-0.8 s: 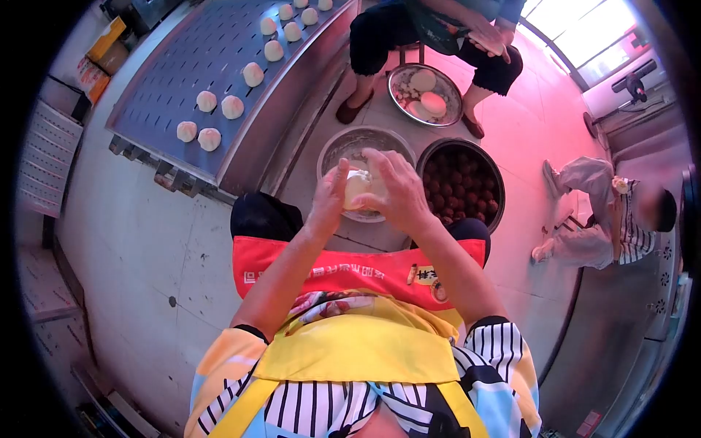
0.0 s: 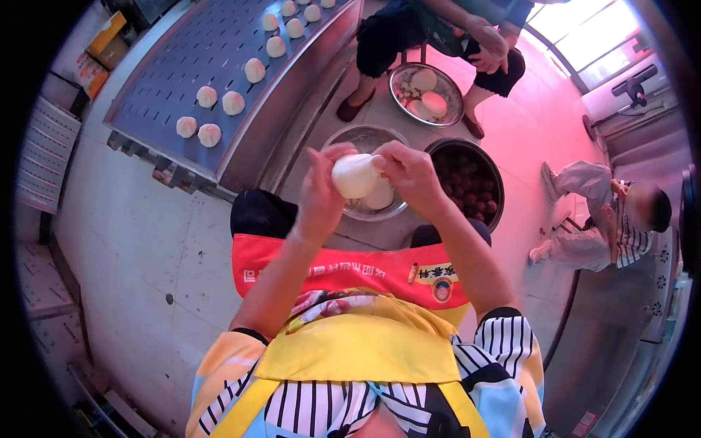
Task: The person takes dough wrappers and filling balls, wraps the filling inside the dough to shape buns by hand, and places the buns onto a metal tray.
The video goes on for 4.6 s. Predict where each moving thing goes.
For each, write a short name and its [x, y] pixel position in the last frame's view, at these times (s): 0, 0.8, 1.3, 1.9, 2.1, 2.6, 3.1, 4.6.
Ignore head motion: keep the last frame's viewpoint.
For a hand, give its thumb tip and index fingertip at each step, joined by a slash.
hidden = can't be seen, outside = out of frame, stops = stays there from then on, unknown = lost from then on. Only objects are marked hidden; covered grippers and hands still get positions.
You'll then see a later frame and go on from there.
white dough bun: [355, 176] [348, 164] [350, 158] [360, 159] [367, 167] [364, 170] [357, 171] [349, 172]
left hand: [338, 154]/[351, 145] [354, 168]/[346, 147] [315, 133]/[360, 143] [326, 137]/[369, 156] [335, 140]/[372, 162] [333, 133]/[375, 153] [321, 142]/[366, 161] [308, 150]/[354, 156]
right hand: [375, 164]/[378, 161] [384, 145]/[377, 143] [349, 181]/[348, 128] [337, 181]/[355, 144] [344, 181]/[356, 152] [349, 186]/[359, 148] [334, 185]/[350, 149] [331, 189]/[341, 151]

